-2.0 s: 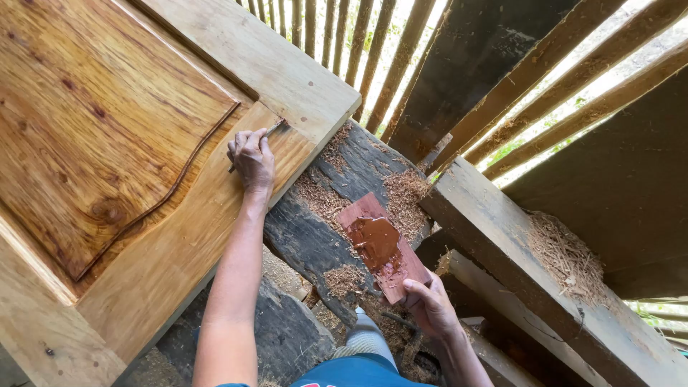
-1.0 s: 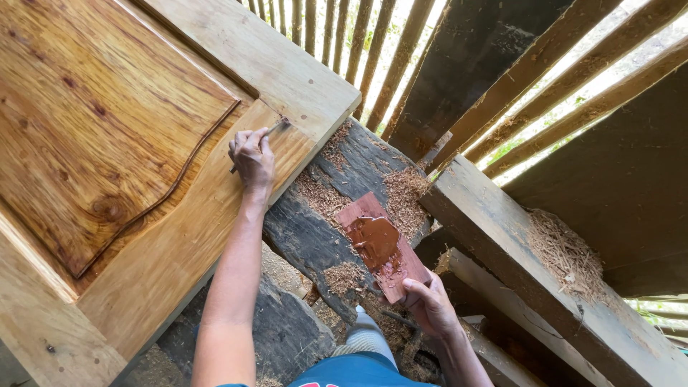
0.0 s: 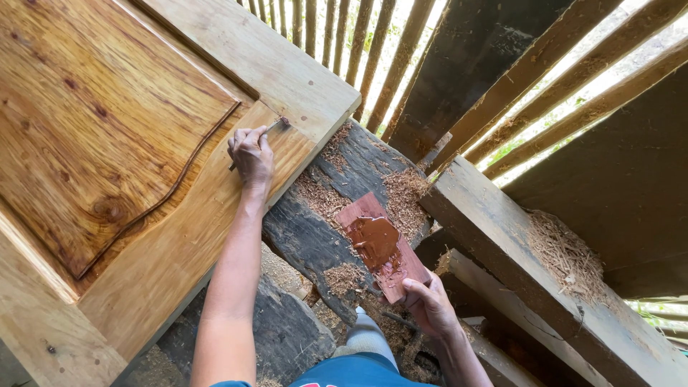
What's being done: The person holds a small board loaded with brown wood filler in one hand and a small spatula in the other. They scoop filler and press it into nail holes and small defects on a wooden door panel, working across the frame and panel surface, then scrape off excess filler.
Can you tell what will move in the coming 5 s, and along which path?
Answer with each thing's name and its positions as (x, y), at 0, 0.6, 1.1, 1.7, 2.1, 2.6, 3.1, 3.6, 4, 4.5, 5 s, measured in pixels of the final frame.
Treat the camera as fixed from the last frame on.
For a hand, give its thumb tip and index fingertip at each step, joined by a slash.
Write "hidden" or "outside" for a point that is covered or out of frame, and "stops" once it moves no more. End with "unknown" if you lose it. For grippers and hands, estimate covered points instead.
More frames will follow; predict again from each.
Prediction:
small thin metal spatula: (258, 141) (256, 143) (253, 141) (253, 137) (253, 134) (249, 130) (251, 132) (250, 134) (254, 136) (257, 135) (259, 137)

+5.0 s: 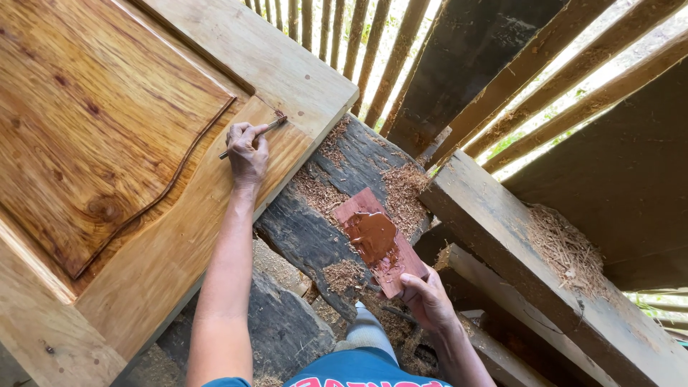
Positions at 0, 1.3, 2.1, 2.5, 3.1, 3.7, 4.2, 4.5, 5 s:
small reddish board with wood filler: (380, 242) (384, 246) (324, 258) (249, 348) (265, 353) outside outside outside outside
small thin metal spatula: (253, 138) (223, 130) (241, 289) (192, 370) outside outside (9, 382) outside outside
left hand: (260, 134)/(265, 127) (232, 119)/(230, 112) (250, 285)/(251, 273) (199, 366)/(198, 359) outside outside (18, 364)/(24, 371) (9, 365)/(17, 373) (7, 383)/outside
right hand: (404, 278)/(399, 266) (407, 281)/(396, 261) (364, 291)/(366, 289) (290, 374)/(276, 363) outside/(282, 368) outside outside outside outside

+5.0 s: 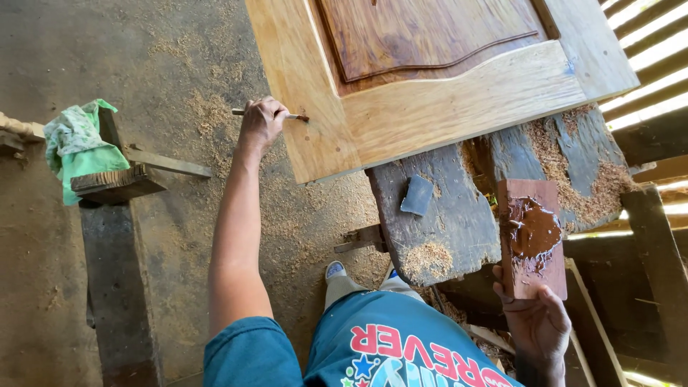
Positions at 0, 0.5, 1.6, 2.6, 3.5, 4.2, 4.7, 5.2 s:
small reddish board with wood filler: (532, 240) (531, 234) (530, 233) (526, 230) (523, 230) (523, 232) (519, 243) (530, 260)
small thin metal spatula: (271, 114) (270, 103) (268, 104) (266, 104) (279, 128) (279, 127) (280, 124) (371, 223)
left hand: (286, 111)/(285, 119) (284, 100)/(282, 106) (281, 100)/(279, 106) (280, 100)/(280, 104) (282, 129)/(283, 125) (286, 120)/(288, 127) (288, 117)/(290, 111) (380, 229)/(381, 217)
right hand: (540, 293)/(526, 255) (539, 287)/(528, 247) (539, 284)/(522, 249) (536, 280)/(517, 248) (532, 279)/(510, 250) (532, 282)/(513, 249) (524, 293)/(505, 269) (537, 305)/(525, 323)

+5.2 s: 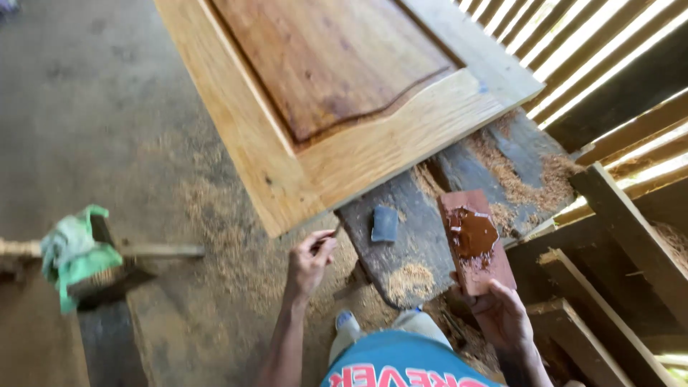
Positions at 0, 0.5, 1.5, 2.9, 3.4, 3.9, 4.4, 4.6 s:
small reddish board with wood filler: (476, 242) (493, 219) (569, 204) (591, 203) (586, 202) (585, 199) (593, 197) (592, 200)
small thin metal spatula: (325, 241) (400, 252) (456, 143) (447, 109) (450, 108) (451, 111) (450, 92) (450, 91)
left hand: (333, 245)/(334, 234) (401, 257)/(402, 248) (457, 145)/(458, 136) (458, 101)/(459, 100) (459, 101)/(461, 100) (463, 103)/(465, 102) (460, 84)/(464, 84) (461, 84)/(462, 83)
right hand: (495, 284)/(487, 304) (512, 258)/(489, 234) (580, 241)/(565, 219) (599, 237)/(587, 215) stops

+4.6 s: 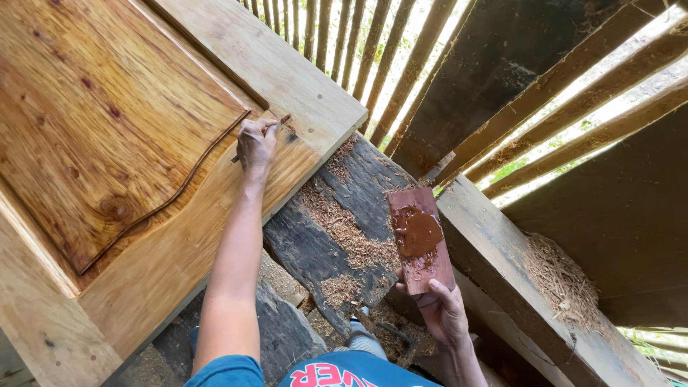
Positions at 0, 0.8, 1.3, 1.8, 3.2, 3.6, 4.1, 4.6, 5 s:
small thin metal spatula: (263, 137) (262, 148) stops
left hand: (272, 126)/(274, 125) (276, 137)/(274, 133) (277, 138)/(277, 135) (276, 137)/(276, 136) stops

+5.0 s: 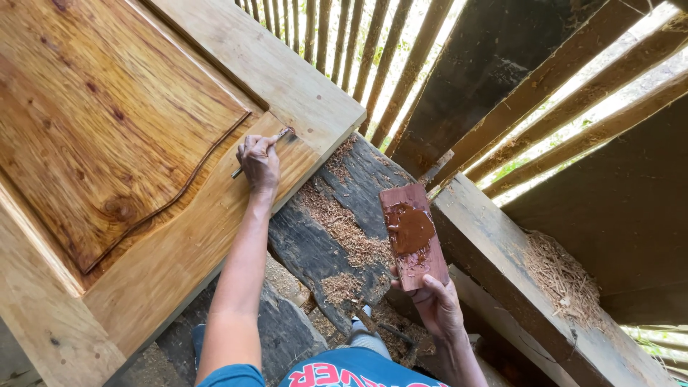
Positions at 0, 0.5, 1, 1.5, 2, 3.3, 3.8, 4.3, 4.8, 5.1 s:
small reddish board with wood filler: (414, 236) (411, 236) (412, 235) (413, 234) (411, 235) (415, 234) (400, 229) (406, 230) (402, 229) (395, 227)
small thin metal spatula: (262, 152) (265, 147) (262, 146) (264, 150) (267, 144) (267, 161) (324, 208) (338, 211) (358, 233) (351, 220)
left hand: (274, 140)/(275, 140) (277, 135)/(278, 133) (271, 135)/(273, 133) (271, 137)/(271, 133) (275, 140)/(273, 132) (271, 149)/(273, 146) (341, 206)/(349, 202) (352, 210)/(357, 211) (360, 236)/(365, 236) (347, 217)/(356, 215)
right hand: (424, 280)/(417, 249) (423, 280)/(417, 248) (422, 279)/(417, 246) (422, 279)/(416, 248) (422, 279)/(417, 248) (426, 277)/(419, 248) (412, 262)/(410, 252) (417, 263)/(414, 250) (414, 259)/(409, 250) (411, 259)/(403, 248)

